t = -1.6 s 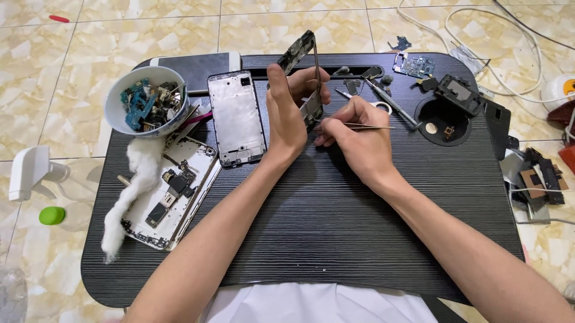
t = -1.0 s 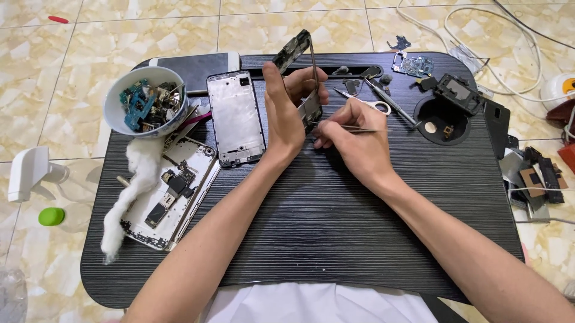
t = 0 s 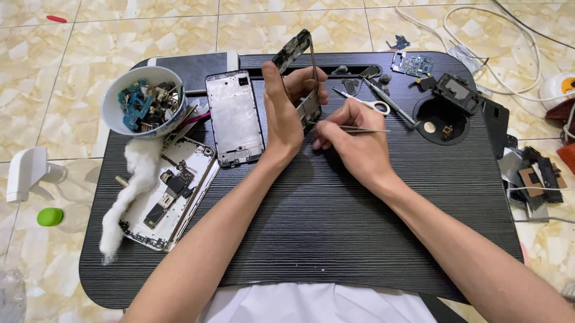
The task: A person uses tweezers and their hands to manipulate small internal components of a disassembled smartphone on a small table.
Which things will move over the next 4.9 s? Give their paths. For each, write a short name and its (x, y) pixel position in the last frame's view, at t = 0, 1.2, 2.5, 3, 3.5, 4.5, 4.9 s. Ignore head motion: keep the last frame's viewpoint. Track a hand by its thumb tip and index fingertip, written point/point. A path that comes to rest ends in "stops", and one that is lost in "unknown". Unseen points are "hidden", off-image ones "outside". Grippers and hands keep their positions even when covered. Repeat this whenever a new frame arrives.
hollow smartphone midframe: (300, 81) (300, 80) (300, 81) (300, 82) (300, 81) (282, 85) (274, 84)
metal tweezers: (351, 128) (357, 128) (358, 127) (354, 131) (357, 129) (369, 118) (347, 122)
left hand: (265, 66)/(327, 77) (265, 66)/(326, 77) (265, 67)/(327, 76) (264, 68)/(326, 78) (263, 66)/(327, 77) (230, 77)/(313, 73) (226, 82)/(303, 72)
right hand: (321, 126)/(326, 130) (325, 127)/(331, 132) (327, 124)/(333, 131) (323, 129)/(330, 134) (322, 126)/(332, 131) (333, 126)/(341, 121) (386, 108)/(328, 115)

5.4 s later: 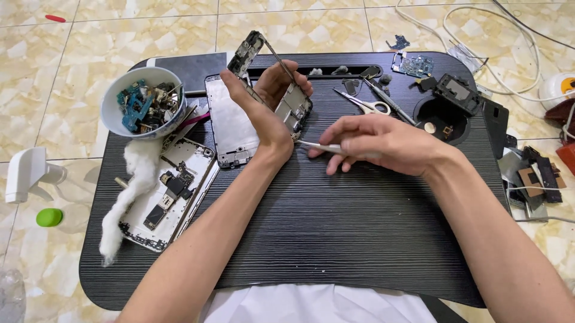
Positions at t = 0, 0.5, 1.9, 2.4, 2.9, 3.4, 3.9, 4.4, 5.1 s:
hollow smartphone midframe: (270, 85) (272, 87) (275, 89) (276, 90) (280, 90) (284, 87) (286, 87) (290, 85) (299, 85)
metal tweezers: (334, 149) (337, 116) (328, 132) (329, 132) (327, 135) (330, 131) (328, 134) (331, 132) (333, 133)
left hand: (222, 80)/(299, 71) (219, 83)/(300, 73) (232, 82)/(302, 76) (234, 82)/(303, 80) (238, 82)/(305, 81) (246, 79)/(311, 80) (248, 78)/(313, 81) (254, 76)/(318, 80) (266, 76)/(326, 86)
right hand: (344, 150)/(321, 146) (333, 120)/(326, 114) (327, 132)/(319, 137) (329, 133)/(321, 137) (327, 138)/(323, 144) (333, 132)/(328, 140) (333, 138)/(321, 135) (333, 133)/(325, 131) (335, 136)/(328, 134)

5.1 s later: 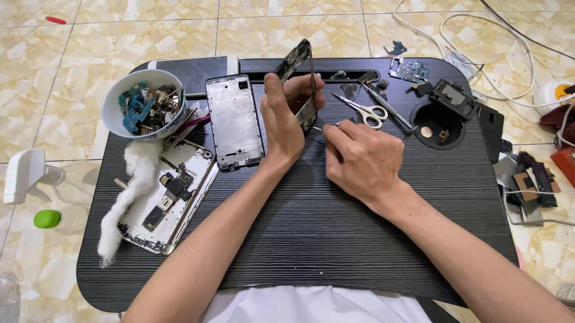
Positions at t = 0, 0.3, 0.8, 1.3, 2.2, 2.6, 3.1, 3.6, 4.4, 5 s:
right hand: (334, 136)/(327, 135) (330, 139)/(323, 138) (329, 142)/(322, 139) (331, 138)/(326, 140) (330, 138)/(327, 142) (330, 138)/(328, 142) (331, 137)/(328, 141) (333, 134)/(332, 141) (329, 139)/(329, 147) (329, 135)/(333, 146)

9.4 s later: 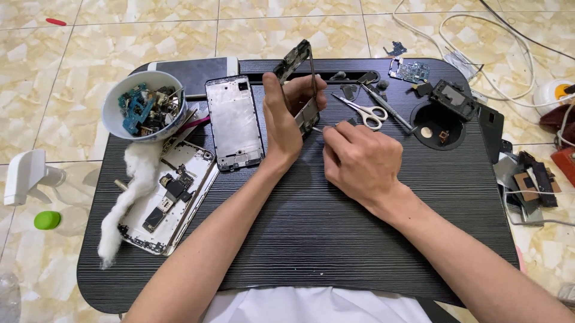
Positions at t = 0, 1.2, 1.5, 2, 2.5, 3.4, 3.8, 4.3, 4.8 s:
hollow smartphone midframe: (298, 86) (300, 84) (301, 84) (304, 84) (313, 87) (308, 85) stops
left hand: (264, 79)/(328, 86) (266, 75)/(329, 81) (268, 76)/(330, 82) (272, 76)/(331, 86) (285, 80)/(335, 91) (278, 77)/(334, 88) stops

